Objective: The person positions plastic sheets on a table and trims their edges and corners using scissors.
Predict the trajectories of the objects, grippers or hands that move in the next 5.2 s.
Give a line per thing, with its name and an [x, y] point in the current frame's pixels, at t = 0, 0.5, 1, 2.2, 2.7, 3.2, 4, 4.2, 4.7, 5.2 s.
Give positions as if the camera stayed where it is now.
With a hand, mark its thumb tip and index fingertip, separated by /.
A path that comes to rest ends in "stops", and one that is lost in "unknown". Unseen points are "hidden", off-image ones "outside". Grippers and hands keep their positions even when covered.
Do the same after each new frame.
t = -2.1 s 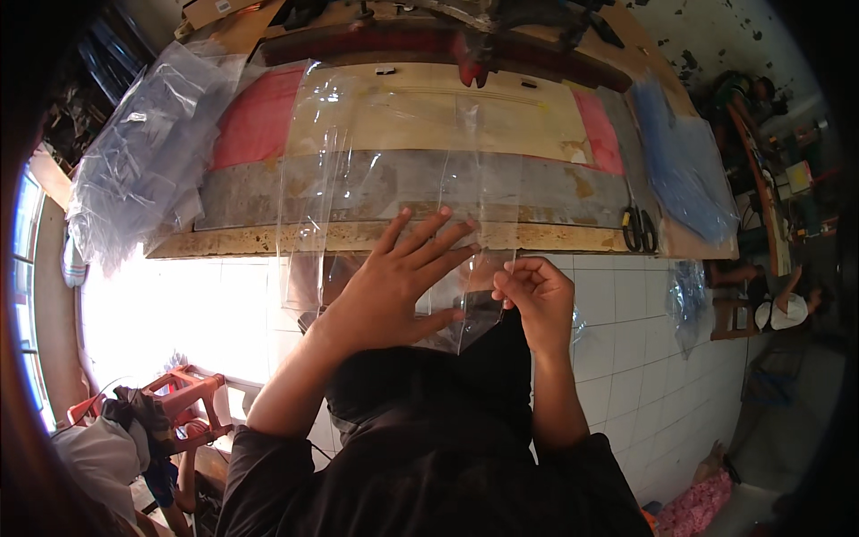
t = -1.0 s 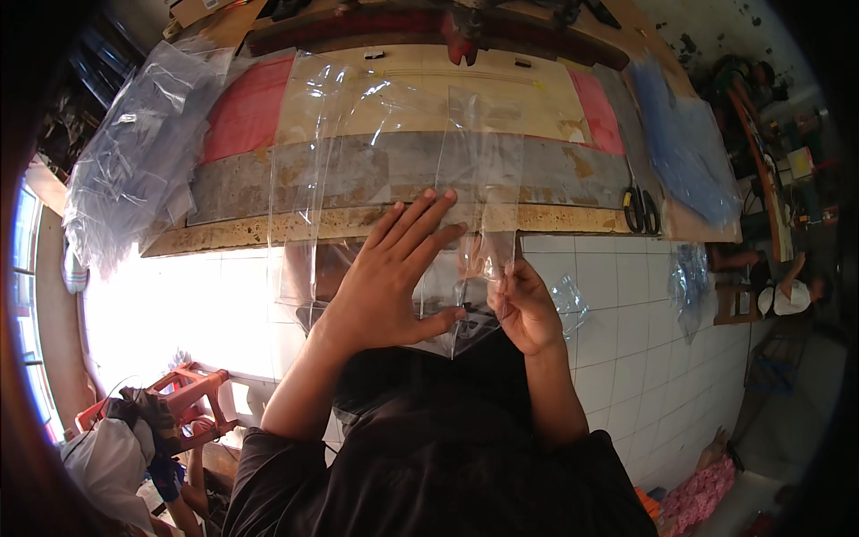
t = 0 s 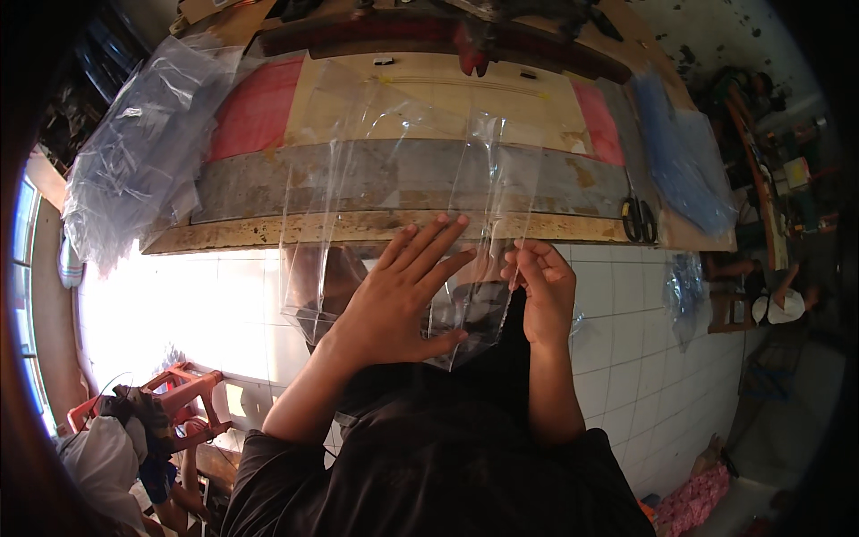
clear plastic sheet: [408, 217] [416, 217] [424, 225] [424, 192] [425, 191] hidden hidden hidden hidden hidden
scissors with black and yellow handles: [634, 201] [634, 201] [634, 201] [632, 240] [537, 337] [539, 320] stops
left hand: [459, 332]/[474, 251] [471, 316]/[469, 247] [472, 325]/[473, 249] [487, 238]/[472, 171] [484, 238]/[473, 171] unknown
right hand: [527, 247]/[513, 245] [528, 250]/[519, 246] [542, 233]/[533, 232] [636, 269]/[644, 258] [506, 364]/[516, 346] [507, 349]/[517, 340] [506, 352]/[518, 346] [505, 354]/[518, 347] [507, 352]/[522, 352] [509, 350]/[521, 355]

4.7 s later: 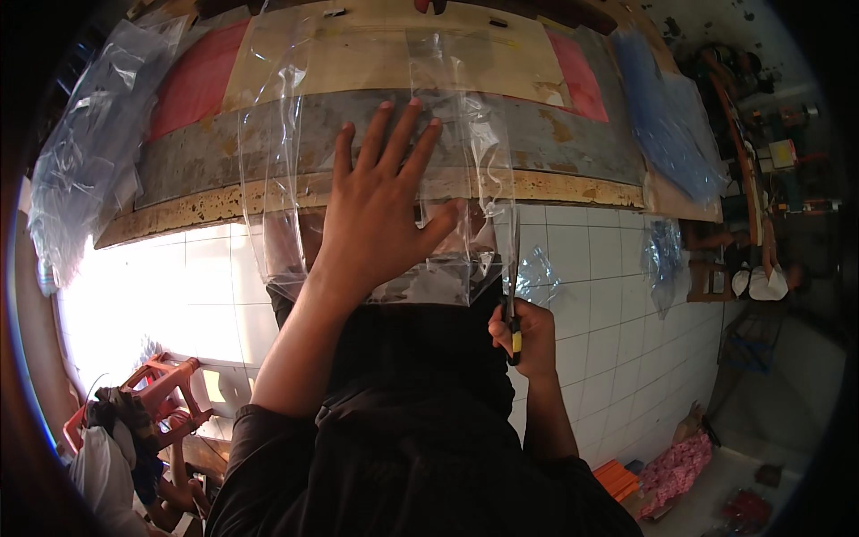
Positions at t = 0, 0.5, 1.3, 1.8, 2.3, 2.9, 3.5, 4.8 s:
scissors with black and yellow handles: [513, 293] [512, 292] [511, 289] [513, 286] [512, 279] [512, 279] [514, 280] [506, 276]
right hand: [478, 325]/[494, 326] [480, 324]/[494, 328] [481, 322]/[490, 326] [484, 322]/[494, 320] [485, 308]/[497, 312] [482, 307]/[497, 316] [490, 305]/[500, 313] [488, 305]/[494, 307]

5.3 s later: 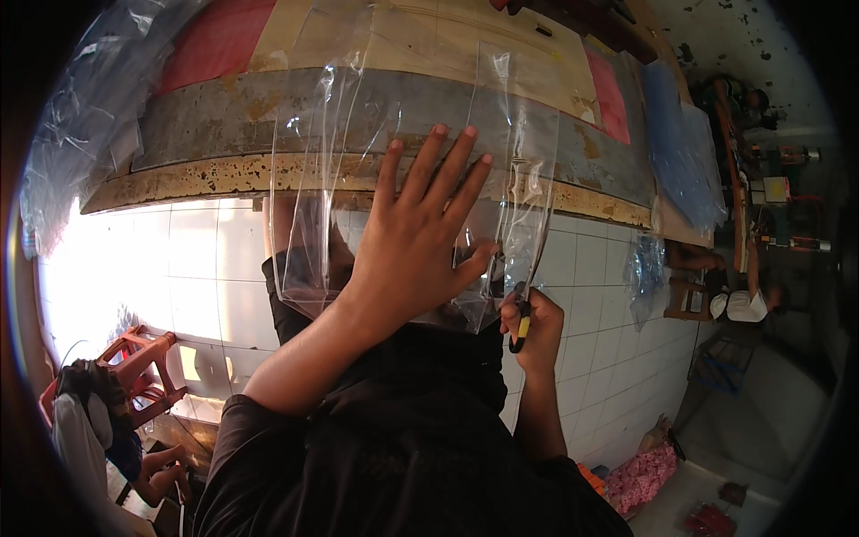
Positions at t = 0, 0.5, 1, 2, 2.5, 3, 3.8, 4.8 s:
scissors with black and yellow handles: [529, 281] [528, 281] [528, 281] [529, 281] [530, 279] [539, 260] stops
right hand: [495, 303]/[502, 309] [500, 303]/[503, 311] [499, 298]/[501, 313] [506, 301]/[502, 315] [496, 300]/[512, 304] [504, 276]/[525, 289] [509, 272]/[518, 292] [505, 278]/[522, 290]

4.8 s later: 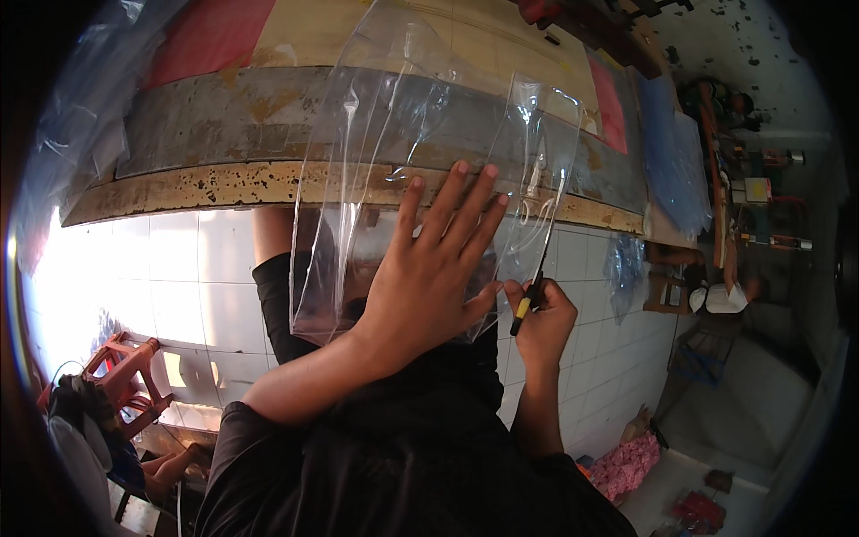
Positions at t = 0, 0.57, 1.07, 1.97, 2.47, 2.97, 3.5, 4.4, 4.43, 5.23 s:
clear plastic sheet: [432, 180] hidden hidden hidden hidden hidden [435, 195] [423, 223] [423, 226] [450, 240]
scissors with black and yellow handles: [540, 268] [539, 270] [539, 269] [544, 257] [543, 256] [545, 253] [556, 251] [536, 253] [535, 254] [554, 262]
right hand: [505, 283]/[522, 295] [506, 280]/[516, 300] [505, 282]/[516, 306] [513, 270]/[520, 285] [510, 265]/[516, 286] [519, 265]/[518, 288] [531, 267]/[523, 280] [492, 277]/[498, 279] [491, 281]/[497, 282] [542, 300]/[513, 268]

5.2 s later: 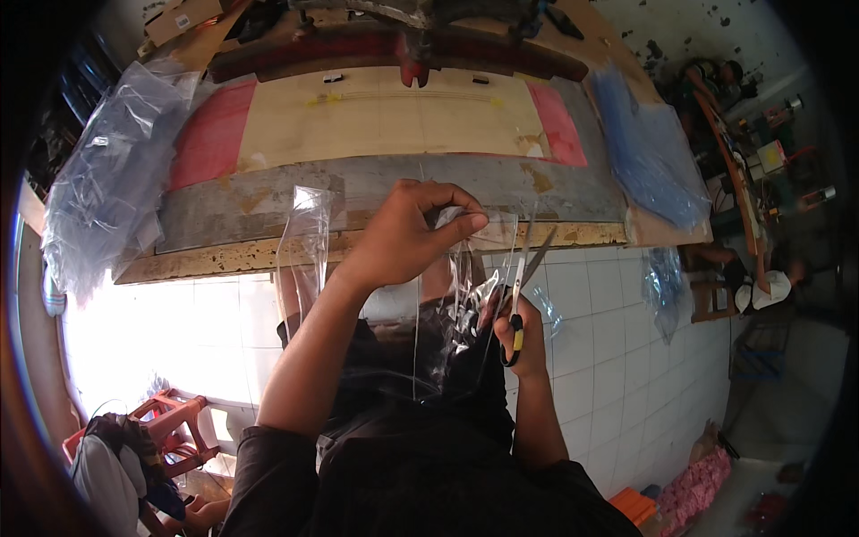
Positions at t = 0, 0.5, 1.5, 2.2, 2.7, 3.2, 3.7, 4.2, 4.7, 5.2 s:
clear plastic sheet: [397, 285] [391, 277] [390, 272] [389, 273] [388, 270] [388, 270] [388, 273] [388, 273] [382, 287] [404, 242]
scissors with black and yellow handles: [518, 290] [509, 287] [515, 282] [512, 275] [508, 276] [510, 280] [537, 278] [610, 250] [595, 172] [595, 175]
left hand: [480, 224]/[470, 219] [482, 229]/[472, 220] [480, 225]/[470, 220] [482, 230]/[474, 221] [479, 227]/[471, 218] [478, 227]/[470, 218] [481, 230]/[472, 220] [478, 227]/[474, 217] [464, 225]/[457, 211] [263, 181]/[268, 183]
right hand: [500, 327]/[487, 304] [474, 317]/[483, 310] [481, 306]/[495, 312] [475, 298]/[505, 302] [468, 297]/[500, 304] [479, 303]/[496, 310] [495, 299]/[502, 305] [562, 270]/[591, 245] [601, 189]/[611, 194] [526, 277]/[528, 237]

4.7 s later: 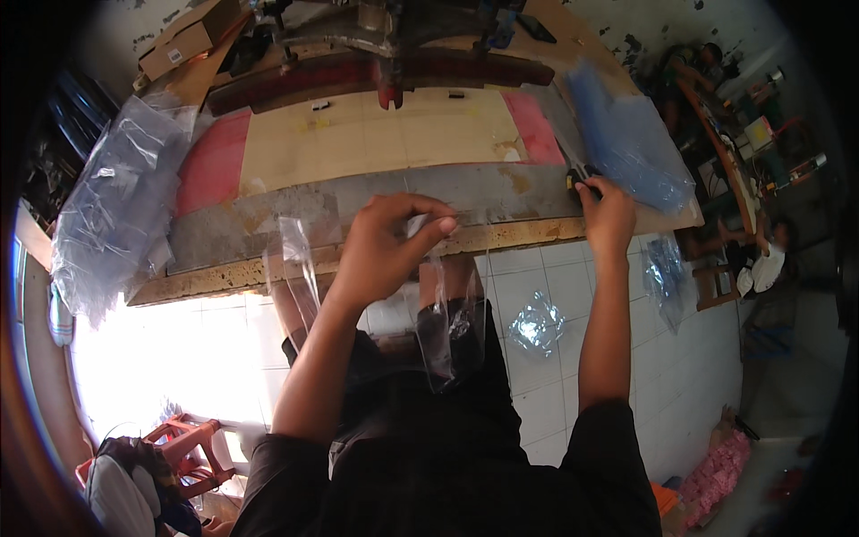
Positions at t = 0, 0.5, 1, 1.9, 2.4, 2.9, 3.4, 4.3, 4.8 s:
clear plastic sheet: [378, 290] [395, 247] [390, 248] [398, 260] [396, 271] [409, 277] [407, 276] [400, 214] [404, 213]
left hand: [448, 228]/[442, 217] [267, 201]/[271, 202] [286, 213]/[274, 184] [271, 234]/[274, 234] [271, 235]/[276, 234] [276, 233]/[280, 230] [280, 232]/[283, 230] [302, 146]/[302, 139] [315, 174]/[313, 146]
right hand: [582, 186]/[593, 189] [511, 273]/[511, 236] [502, 220]/[517, 172] [508, 243]/[513, 228] [511, 264]/[521, 247] [523, 262]/[536, 244] [532, 253]/[545, 238] [472, 128]/[478, 119] [485, 154]/[478, 129]

